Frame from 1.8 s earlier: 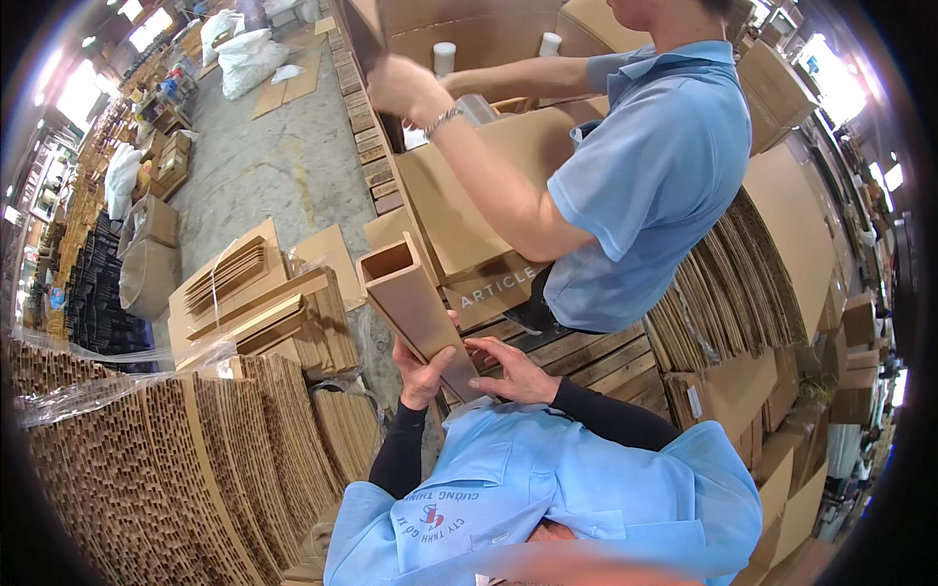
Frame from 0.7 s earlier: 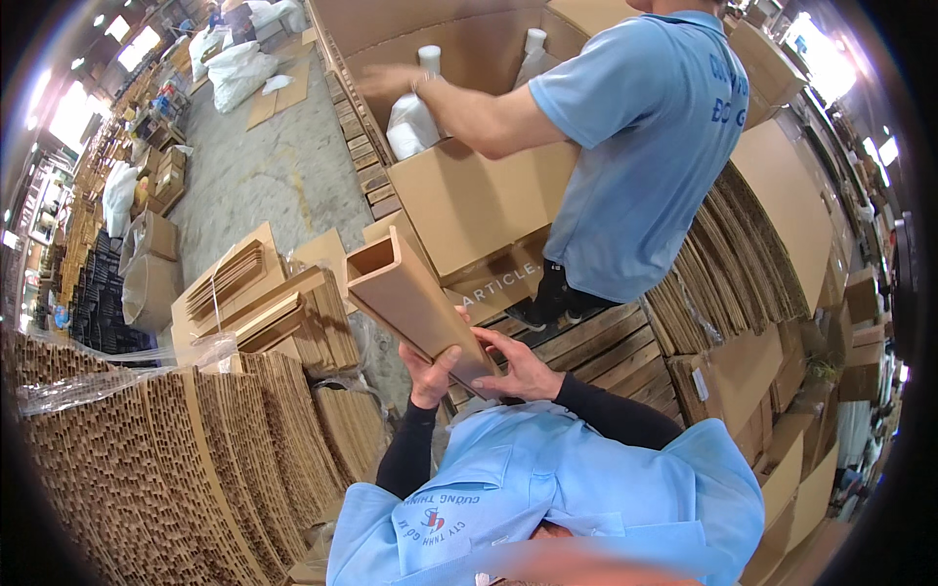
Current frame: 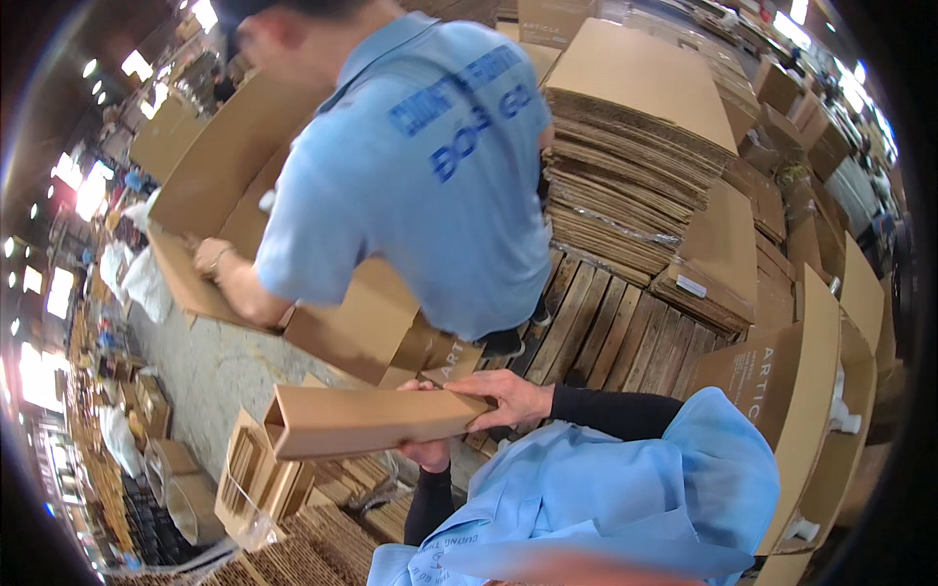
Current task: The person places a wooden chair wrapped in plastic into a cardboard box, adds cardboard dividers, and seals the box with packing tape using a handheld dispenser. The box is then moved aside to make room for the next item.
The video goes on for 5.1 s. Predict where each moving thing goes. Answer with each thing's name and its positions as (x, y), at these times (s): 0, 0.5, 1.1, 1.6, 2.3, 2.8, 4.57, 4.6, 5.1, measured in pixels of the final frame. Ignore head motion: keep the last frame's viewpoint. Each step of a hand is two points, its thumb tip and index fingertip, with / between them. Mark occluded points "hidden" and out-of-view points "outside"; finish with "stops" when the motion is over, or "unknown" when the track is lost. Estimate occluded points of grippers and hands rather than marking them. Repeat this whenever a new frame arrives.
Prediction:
short cardboard edge protector: (378, 419) (546, 282) (625, 128) (653, 89) (619, 57) hidden hidden hidden hidden
short cardboard edge protector: (369, 407) (541, 294) (621, 130) (651, 93) (617, 60) hidden hidden hidden hidden
long folded cardboard spacer: hidden hidden hidden hidden hidden hidden outside outside (413, 27)
long folded cardboard spacer: hidden hidden hidden hidden hidden hidden (319, 105) (314, 105) (348, 124)
left hand: (398, 459)/(397, 385) (582, 329)/(562, 261) (630, 149)/(605, 137) (472, 77)/(441, 74) (471, 90)/(442, 85) (488, 98)/(470, 105) (370, 88)/(350, 105) (369, 88)/(350, 104) (392, 122)/(362, 124)
right hand: (474, 430)/(447, 382) (611, 333)/(600, 278) (646, 191)/(645, 155) (658, 105)/(665, 87) (619, 68)/(630, 49) outside outside outside outside

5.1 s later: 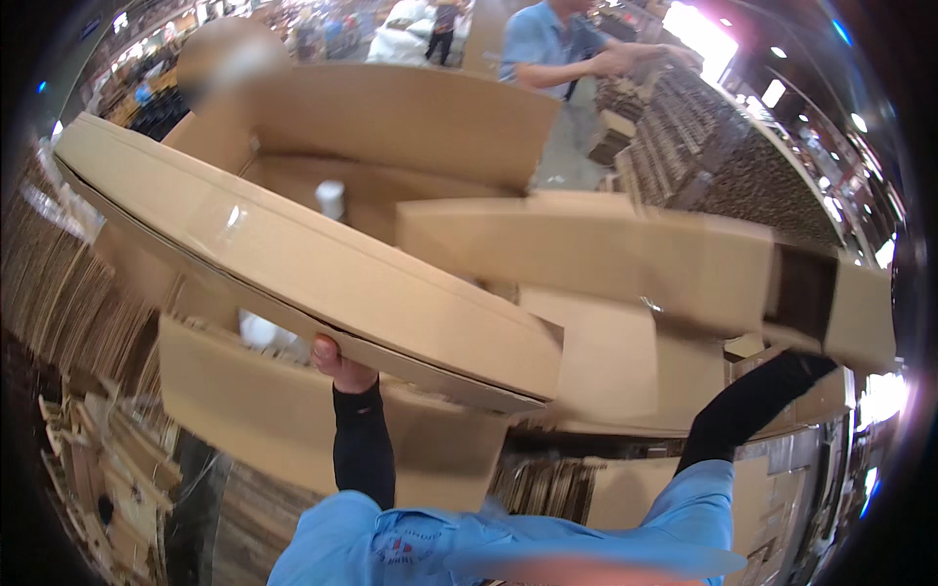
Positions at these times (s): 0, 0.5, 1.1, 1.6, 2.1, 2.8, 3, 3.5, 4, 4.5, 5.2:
long folded cardboard spacer: (652, 267) (680, 452) (498, 328) (452, 184) (386, 201) (382, 201) (374, 200) (391, 199) (395, 212) (381, 209) (380, 208)
long folded cardboard spacer: (300, 271) (143, 380) (180, 330) (148, 260) (143, 292) (150, 279) (147, 297) (140, 295) (151, 299) (182, 280) (294, 200)
left hand: (308, 342)/(339, 283) (196, 421)/(221, 402) (224, 399)/(235, 382) (190, 331)/(207, 302) (199, 317)/(207, 313) (203, 309)/(214, 302) (196, 316)/(209, 311) (196, 308)/(208, 309) (195, 313)/(205, 312) (212, 315)/(222, 309) (275, 224)/(314, 185)
right hand: (890, 306)/(890, 281) (880, 336)/(873, 321) (501, 292)/(504, 266) (379, 186)/(361, 155) (352, 201)/(334, 177) (338, 199)/(330, 173) (309, 197)/(295, 173) (332, 197)/(326, 178) (415, 217)/(413, 192) (344, 230)/(346, 195) (351, 205)/(325, 199)

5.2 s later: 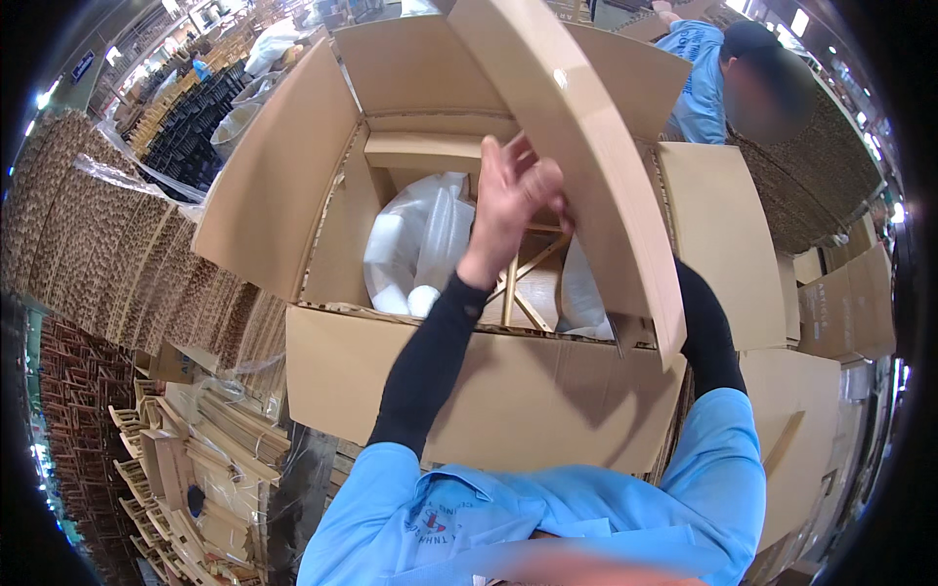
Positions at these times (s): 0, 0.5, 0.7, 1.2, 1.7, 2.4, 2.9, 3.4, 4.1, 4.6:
short cardboard edge protector: (783, 444) (783, 444) (783, 444) (783, 444) (783, 444) (783, 444) (768, 443) (818, 413) (772, 355) (706, 313)
long folded cardboard spacer: (594, 154) (596, 205) (526, 276) (509, 326) (521, 331) (598, 347) (574, 341) (538, 339) (559, 347) (563, 352)
left hand: (556, 175)/(536, 138) (574, 226)/(552, 188) (414, 280)/(401, 252) (396, 324)/(392, 299) (400, 321)/(407, 280) (639, 339)/(646, 304) (638, 329)/(623, 297) (644, 357)/(633, 330) (625, 363)/(620, 328) (649, 348)/(646, 349)
right hand: (590, 160)/(539, 152) (665, 256)/(624, 196) (669, 305)/(625, 238) (560, 347)/(532, 307) (584, 349)/(582, 311) (774, 411)/(783, 426) (782, 439)/(783, 436) (814, 432)/(812, 418) (794, 348)/(772, 328) (730, 313)/(702, 306)

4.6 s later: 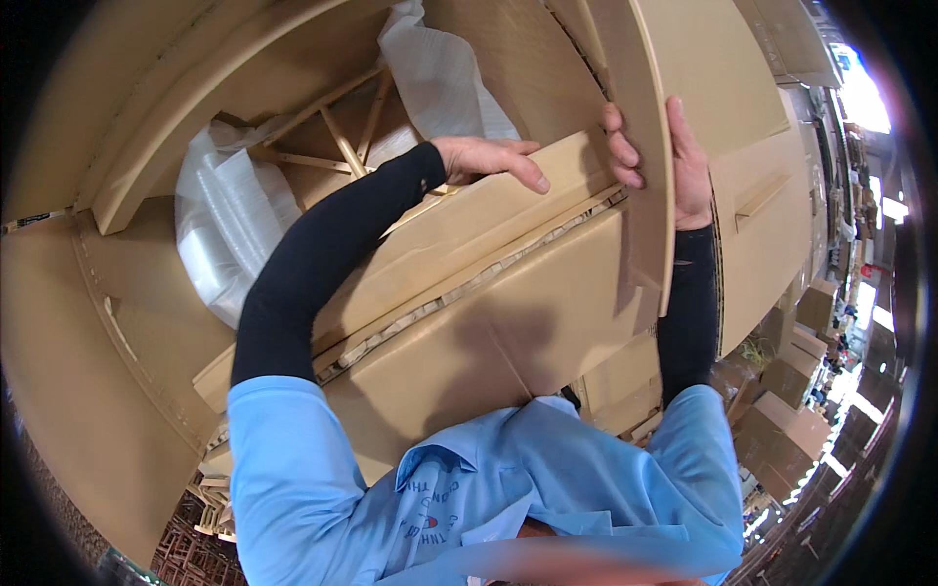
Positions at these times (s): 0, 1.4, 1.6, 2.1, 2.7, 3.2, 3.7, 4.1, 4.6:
short cardboard edge protector: (645, 132) (597, 133) (559, 124) (566, 124) (656, 125) (567, 39) (499, 16) (496, 31) (529, 67)
long folded cardboard spacer: (425, 256) (449, 236) (453, 236) (446, 237) (428, 254) (398, 251) stops
left hand: (552, 188)/(549, 167) (561, 133)/(563, 166) (556, 124)/(571, 151) (521, 209)/(544, 162) (540, 209)/(510, 163) (459, 71)/(424, 23) (364, 13)/outside outside (332, 18)/outside
right hand: (675, 97)/(618, 93) (598, 119)/(564, 157) (583, 129)/(560, 177) (570, 164)/(532, 155) (634, 82)/(589, 51) (554, 71)/(569, 3) (515, 54)/(514, 24) (513, 74)/(502, 34) (752, 170)/(787, 162)

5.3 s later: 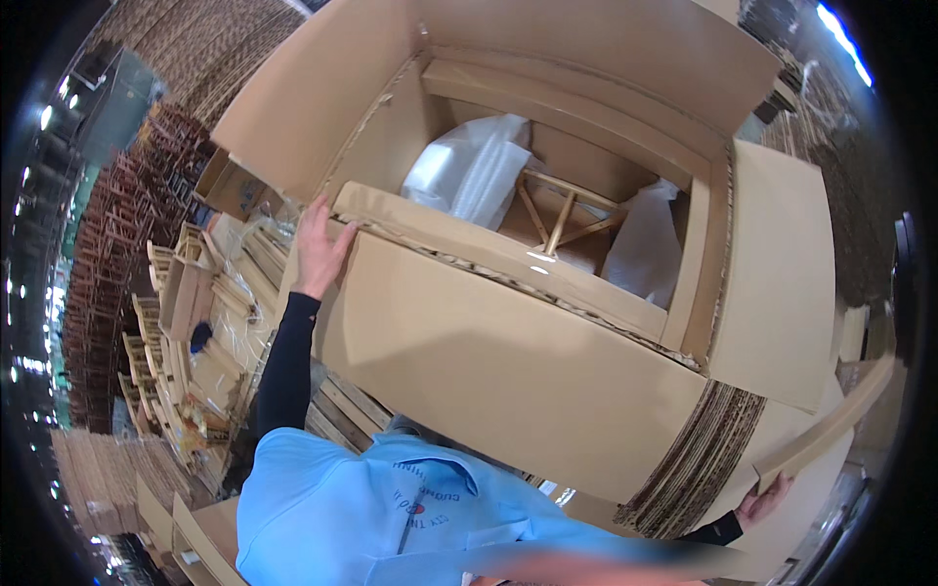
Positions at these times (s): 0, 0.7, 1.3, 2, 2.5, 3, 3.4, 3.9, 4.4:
short cardboard edge protector: (832, 425) (398, 125) (394, 144) (389, 138) hidden hidden hidden hidden hidden
left hand: (352, 222)/(331, 201) (329, 205)/(309, 191) (329, 205)/(325, 195) (329, 193)/(321, 183) (303, 282)/(292, 264) (342, 393)/(337, 392) (323, 388)/(322, 390) (322, 387)/(320, 390) (263, 323)/(275, 310)
right hand: (786, 475)/(790, 466) (373, 160)/(375, 163) (380, 143)/(394, 153) (374, 191)/(381, 152) (261, 228)/(256, 211) (281, 313)/(285, 310) (303, 324)/(295, 311) (296, 320)/(298, 319) (274, 332)/(277, 336)

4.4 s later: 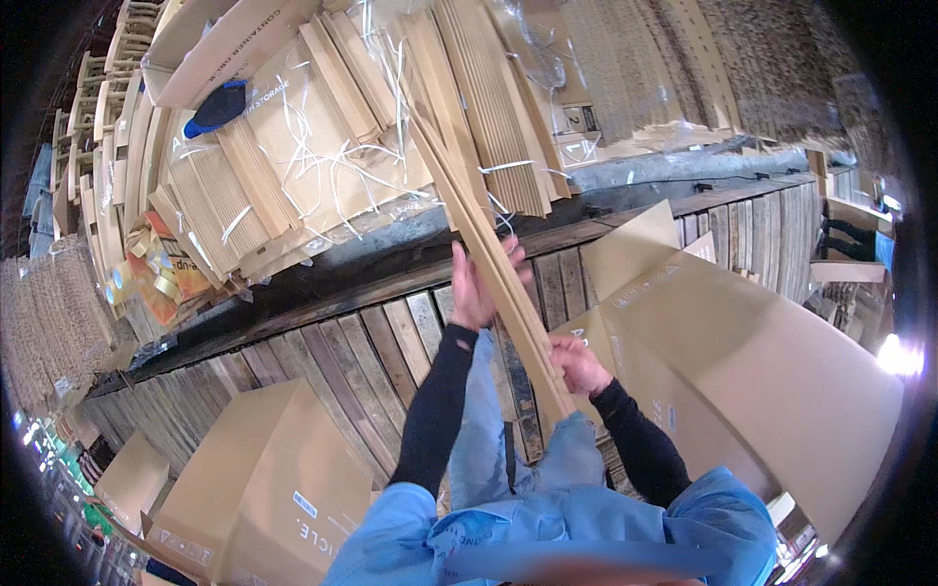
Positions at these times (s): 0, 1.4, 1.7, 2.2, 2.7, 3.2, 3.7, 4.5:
long cardboard edge protector: (495, 264) (753, 518) (732, 472) (721, 477) (718, 478) (744, 500) (731, 482) (715, 492)
long cardboard edge protector: (484, 270) (760, 513) (748, 473) (720, 499) (723, 503) (726, 507) (720, 501) outside
left hand: (459, 245)/(499, 241) (696, 550)/(719, 523) (680, 538)/(699, 505) (676, 540)/(688, 513) (683, 531)/(694, 514) (688, 535)/(700, 514) (682, 536)/(697, 514) (668, 570)/(680, 549)
right hand: (543, 351)/(528, 343) (739, 556)/(746, 545) (742, 514)/(745, 500) (740, 519)/(740, 505) (737, 506)/(730, 491) (775, 482)/(792, 459) (752, 480)/(750, 461) (743, 477)/(732, 455)

